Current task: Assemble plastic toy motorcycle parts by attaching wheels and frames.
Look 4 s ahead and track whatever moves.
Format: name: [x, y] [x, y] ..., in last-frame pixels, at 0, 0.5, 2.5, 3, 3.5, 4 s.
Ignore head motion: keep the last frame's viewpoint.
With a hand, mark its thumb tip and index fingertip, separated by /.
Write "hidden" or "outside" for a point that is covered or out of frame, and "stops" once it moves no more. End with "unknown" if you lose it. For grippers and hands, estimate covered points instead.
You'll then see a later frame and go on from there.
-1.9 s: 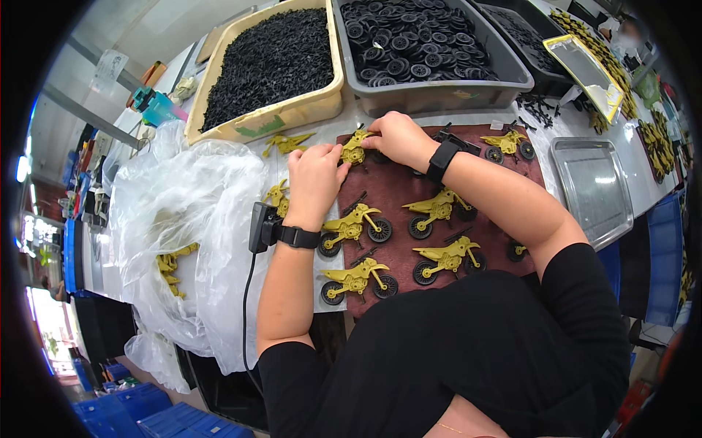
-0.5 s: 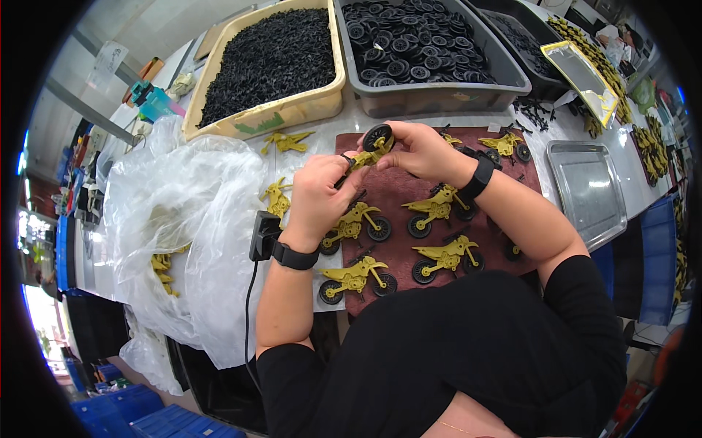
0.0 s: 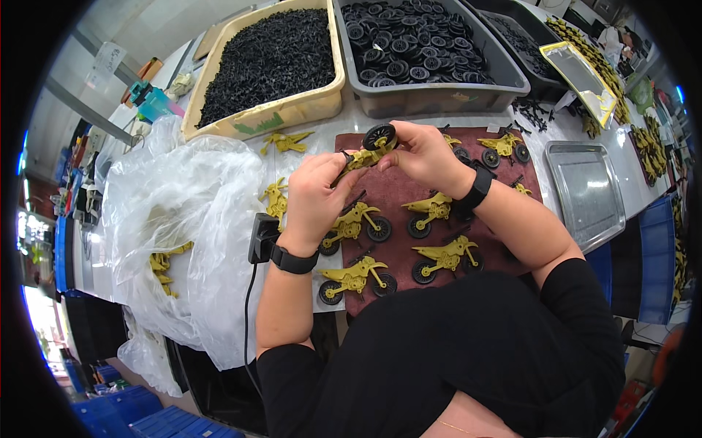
yellow toy motorcycle: [366, 155] [357, 144] [359, 165] stops
yellow plastic frame half: [275, 198] [275, 198] [444, 145] [444, 147] [442, 148] hidden
left hand: [357, 172]/[354, 156] [338, 162]/[355, 133] [424, 155]/[422, 136] [426, 161]/[423, 147] [424, 163]/[419, 154] [446, 161]/[444, 144]
right hand: [384, 156]/[371, 146] [380, 142]/[372, 124] [432, 132]/[438, 124] [435, 145]/[445, 138] [433, 143]/[447, 135] [463, 152]/[452, 131]

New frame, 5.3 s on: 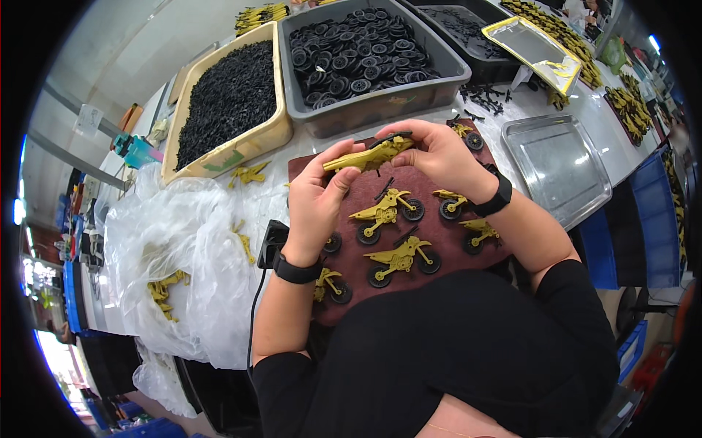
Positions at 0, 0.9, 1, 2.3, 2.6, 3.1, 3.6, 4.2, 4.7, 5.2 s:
yellow toy motorcycle: [371, 157] [392, 144] [388, 148] [400, 148] stops
yellow toy motorcycle: [462, 132] [462, 132] [462, 132] [462, 132] [462, 132] [460, 133] [448, 135] [448, 138] [452, 138] [481, 147]
yellow plastic frame half: [242, 241] [240, 227] [239, 225] [282, 164] [474, 130] [469, 122] [455, 132] [454, 135] [457, 135] hidden
left hand: [359, 170]/[347, 138] [266, 206]/[255, 200] [250, 233]/[238, 230] [263, 179]/[254, 156] [432, 144]/[456, 121] [449, 135]/[448, 115] [440, 150]/[436, 135] [441, 153]/[437, 140] [445, 155]/[437, 145] [460, 162]/[455, 154]
right hand: [392, 159]/[378, 134] [398, 127]/[404, 117] [392, 134]/[401, 127] [447, 114]/[442, 127] [449, 115]/[440, 132] [468, 114]/[463, 104] [452, 130]/[454, 124] [451, 134]/[457, 131] [451, 135]/[460, 134] [485, 163]/[477, 137]

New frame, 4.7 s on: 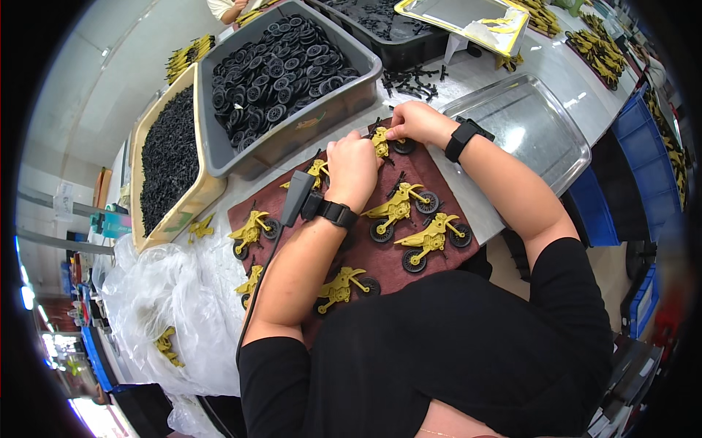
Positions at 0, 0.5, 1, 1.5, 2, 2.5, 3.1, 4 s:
yellow toy motorcycle: [381, 142] [395, 157] [417, 206] [378, 208] [368, 236] [367, 235] [382, 232] [392, 200]
left hand: [377, 163]/[366, 154] [378, 179]/[374, 169] [400, 230]/[392, 214] [362, 240]/[372, 217] [359, 257]/[340, 215] [356, 249]/[350, 222] [354, 227]/[360, 216] [424, 256]/[419, 237]
right hand: [382, 137]/[394, 131] [405, 173]/[390, 146] [411, 229]/[403, 197] [420, 196]/[397, 170] [396, 238]/[379, 207] [394, 235]/[379, 215] [404, 210]/[393, 218] [399, 202]/[412, 175]

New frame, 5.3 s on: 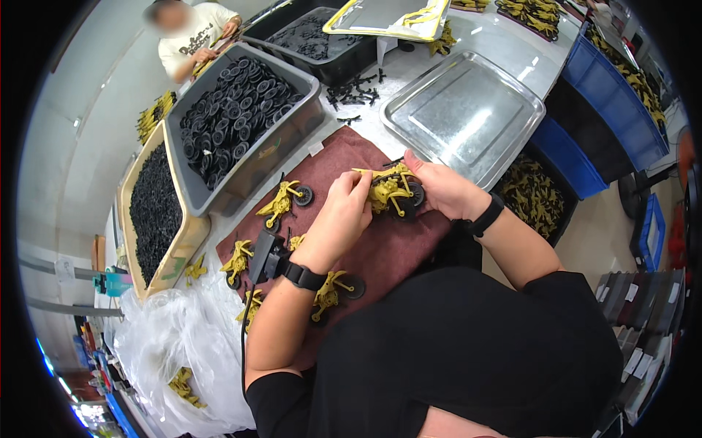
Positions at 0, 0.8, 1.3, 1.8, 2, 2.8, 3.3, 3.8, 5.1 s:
yellow toy motorcycle: [282, 201] [282, 201] [282, 201] [282, 201] [282, 201] [282, 201] [282, 201] [308, 184] [462, 101]
yellow toy motorcycle: [393, 178] [478, 68] [478, 64] [474, 62] [476, 58] [463, 65] [481, 66] stops
yellow toy motorcycle: [389, 188] [472, 68] [471, 64] [469, 63] [471, 58] [458, 66] [476, 69] stops
yellow toy motorcycle: [386, 197] [466, 70] [465, 64] [463, 63] [465, 59] [453, 68] [470, 72] stops
yellow toy motorcycle: [297, 243] [297, 243] [297, 243] [297, 243] [297, 243] [297, 243] [301, 256] [291, 257] [452, 107]
yellow toy motorcycle: [330, 291] [330, 291] [330, 291] [330, 291] [330, 291] [330, 291] [330, 291] [330, 291] [454, 109]
left hand: [368, 204]/[370, 172] [334, 216]/[340, 175] [317, 237]/[327, 216] [322, 245]/[334, 227] [320, 250]/[331, 231] [315, 266]/[325, 251] [290, 255]/[278, 236] [289, 281]/[276, 253] [432, 105]/[440, 89]
right hand: [395, 174]/[389, 178] [477, 74]/[493, 66] [472, 76]/[508, 65] [478, 77]/[484, 58] [477, 67]/[484, 53] [469, 70]/[474, 55] [301, 181]/[295, 160] [326, 187]/[315, 159] [458, 89]/[448, 93]

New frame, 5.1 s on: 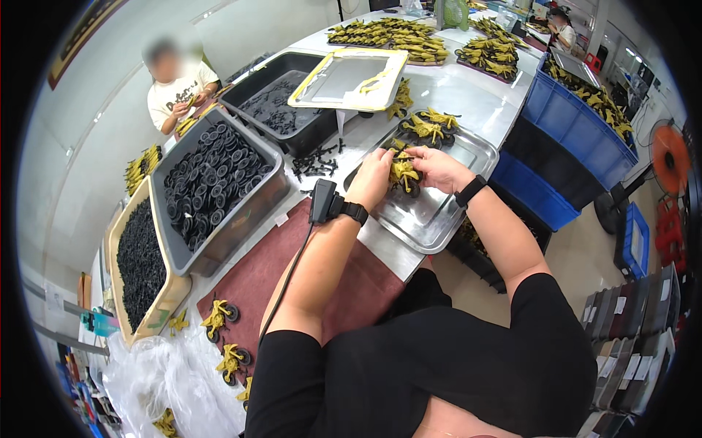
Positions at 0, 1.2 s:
yellow toy motorcycle: [406, 168] [404, 150]
left hand: [383, 172]/[390, 155] [376, 174]/[378, 169]
right hand: [406, 154]/[398, 158] [420, 155]/[411, 144]

